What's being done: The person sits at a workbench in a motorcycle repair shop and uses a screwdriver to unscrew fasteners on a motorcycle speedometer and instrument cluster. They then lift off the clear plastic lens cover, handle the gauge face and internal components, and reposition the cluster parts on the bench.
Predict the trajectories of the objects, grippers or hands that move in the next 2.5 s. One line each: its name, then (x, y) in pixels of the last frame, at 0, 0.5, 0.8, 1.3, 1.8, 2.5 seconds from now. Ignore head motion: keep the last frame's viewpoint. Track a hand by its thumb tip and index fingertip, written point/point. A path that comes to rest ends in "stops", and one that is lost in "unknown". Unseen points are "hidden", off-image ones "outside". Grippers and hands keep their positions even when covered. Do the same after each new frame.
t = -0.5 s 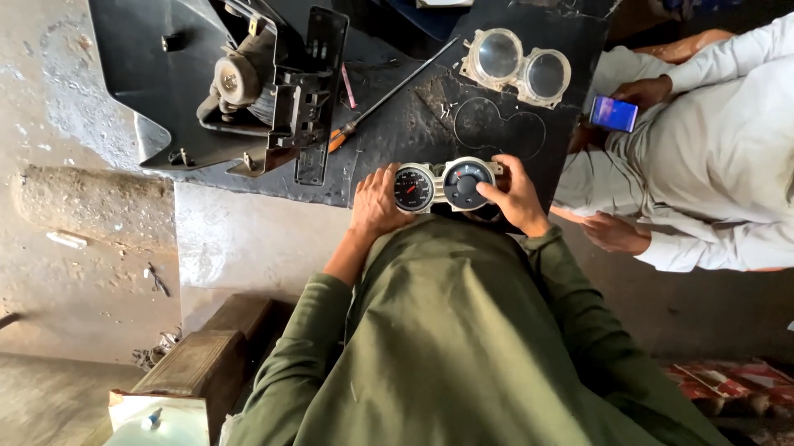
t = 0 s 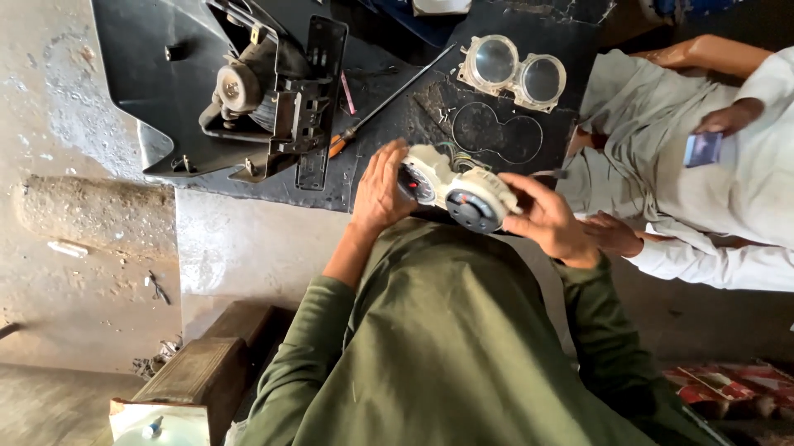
twin-dial motorcycle instrument cluster: (452, 190) (451, 181) (464, 149) (494, 163) (508, 167) (504, 170)
round black gauge cover: (471, 211) (411, 176) (387, 164) (385, 166) (407, 133) (411, 109)
left hand: (413, 196)/(405, 146) (434, 189)/(410, 138) (399, 168)/(389, 150) (393, 196)/(364, 148) (403, 139)/(394, 142) (397, 109)/(398, 88)
right hand: (506, 219)/(500, 178) (474, 227)/(481, 194) (501, 185)/(504, 159) (573, 158)/(552, 153) (591, 166)/(573, 162) (587, 159)/(571, 156)

